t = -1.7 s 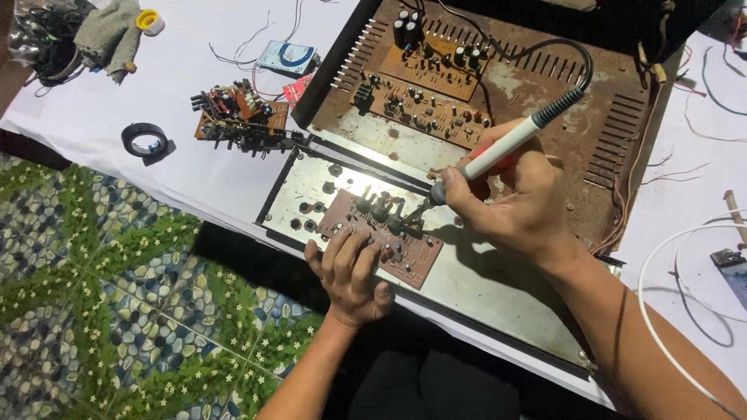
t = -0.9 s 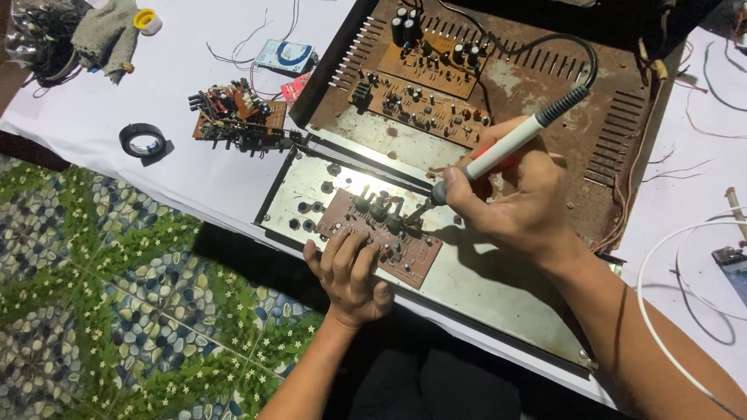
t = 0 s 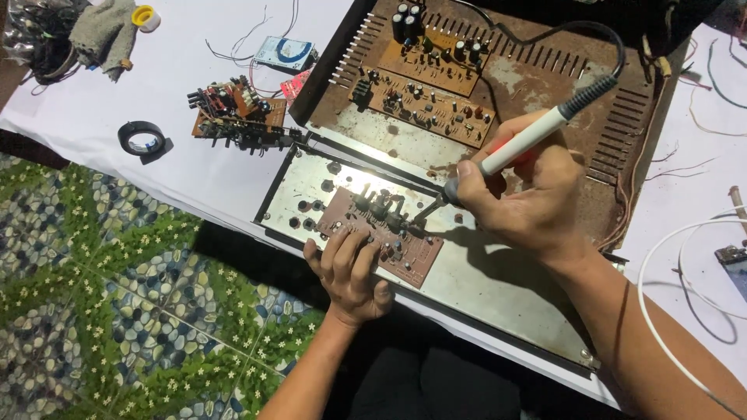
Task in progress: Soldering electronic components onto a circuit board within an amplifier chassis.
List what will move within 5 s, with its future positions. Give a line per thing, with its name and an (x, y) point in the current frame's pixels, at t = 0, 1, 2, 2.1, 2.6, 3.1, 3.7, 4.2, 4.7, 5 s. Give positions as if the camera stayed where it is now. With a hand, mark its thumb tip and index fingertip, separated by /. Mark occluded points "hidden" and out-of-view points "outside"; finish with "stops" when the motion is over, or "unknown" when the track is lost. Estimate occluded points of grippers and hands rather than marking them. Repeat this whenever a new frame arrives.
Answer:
white-handled soldering iron: (521, 142) (549, 144) (559, 143) (567, 139) (569, 124) (518, 111) (445, 101) (430, 106) (432, 98) (435, 90)
left hand: (383, 284)/(376, 246) (419, 298)/(407, 244) (428, 282)/(418, 227) (425, 280)/(417, 227) (395, 285)/(403, 230) (400, 277)/(398, 232) stops
right hand: (461, 166)/(486, 149) (480, 156)/(510, 154) (496, 153)/(525, 150) (487, 151)/(519, 147) (529, 126)/(560, 120) (483, 118)/(510, 107) (415, 136)/(432, 113) (405, 142)/(424, 124) (409, 138)/(426, 115) (412, 131)/(428, 108)

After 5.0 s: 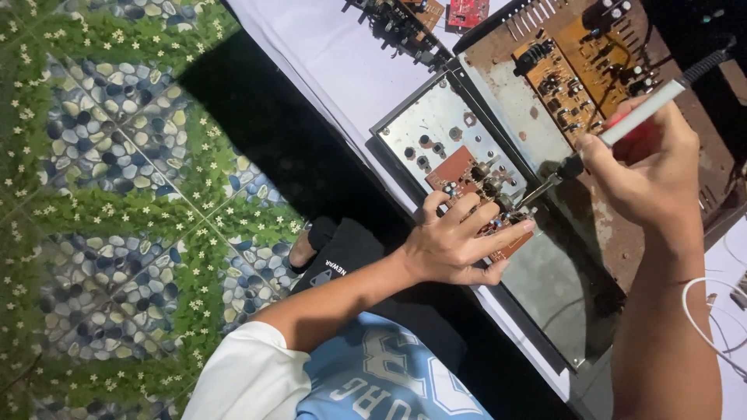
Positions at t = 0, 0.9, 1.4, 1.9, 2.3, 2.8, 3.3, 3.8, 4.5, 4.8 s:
white-handled soldering iron: (635, 118) (643, 106) (695, 179) (688, 228) (686, 233) (680, 230) (678, 230) stops
left hand: (506, 258)/(528, 221) (504, 259)/(518, 210) (503, 259)/(517, 210) (514, 256)/(525, 211) (519, 257)/(529, 212) (510, 258)/(526, 215) (509, 258)/(526, 214) (508, 257)/(526, 214) (509, 256)/(530, 214) (512, 256)/(534, 215)
right hand: (579, 136)/(611, 127) (593, 123)/(616, 115) (644, 176)/(675, 175) (632, 213)/(664, 215) (632, 216)/(667, 223) (633, 212)/(655, 219) (631, 214)/(655, 218) (631, 215)/(652, 220) stops

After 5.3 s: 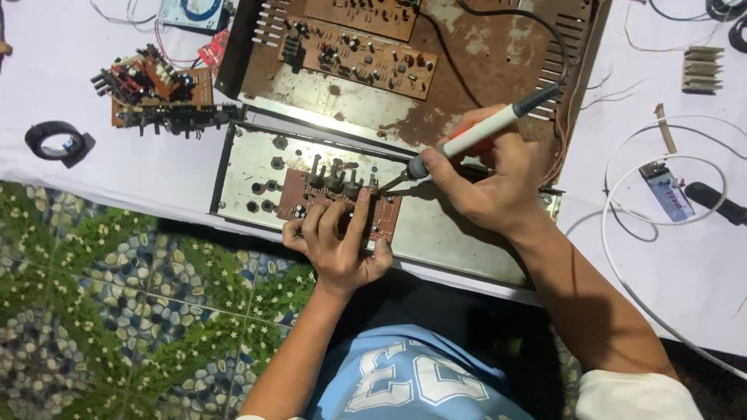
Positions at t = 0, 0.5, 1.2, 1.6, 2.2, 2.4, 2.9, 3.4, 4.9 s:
left hand: (384, 241)/(369, 195) (386, 241)/(369, 193) (383, 240)/(368, 194) (381, 241)/(366, 195) (372, 246)/(356, 204) stops
right hand: (429, 148)/(460, 137) (431, 153)/(458, 141) (427, 153)/(453, 140) (423, 155)/(450, 141) (431, 164)/(447, 147) stops

